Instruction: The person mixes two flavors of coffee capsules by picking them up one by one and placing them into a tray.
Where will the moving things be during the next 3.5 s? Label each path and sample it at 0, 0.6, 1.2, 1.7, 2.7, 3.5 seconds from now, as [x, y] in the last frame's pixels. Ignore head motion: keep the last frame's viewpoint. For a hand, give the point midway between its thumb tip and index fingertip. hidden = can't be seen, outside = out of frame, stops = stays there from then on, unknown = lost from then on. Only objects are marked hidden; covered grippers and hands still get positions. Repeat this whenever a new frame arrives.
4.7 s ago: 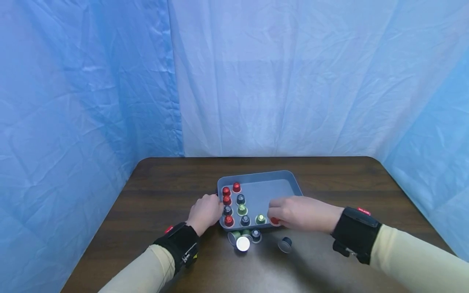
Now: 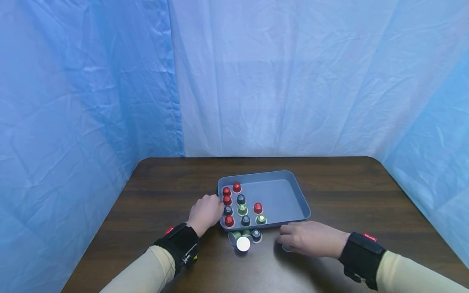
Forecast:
dark coffee capsule: [287, 247] hidden hidden hidden [282, 223] [270, 206]
right hand: [280, 248] [279, 252] [278, 245] [283, 243] [277, 228] [267, 212]

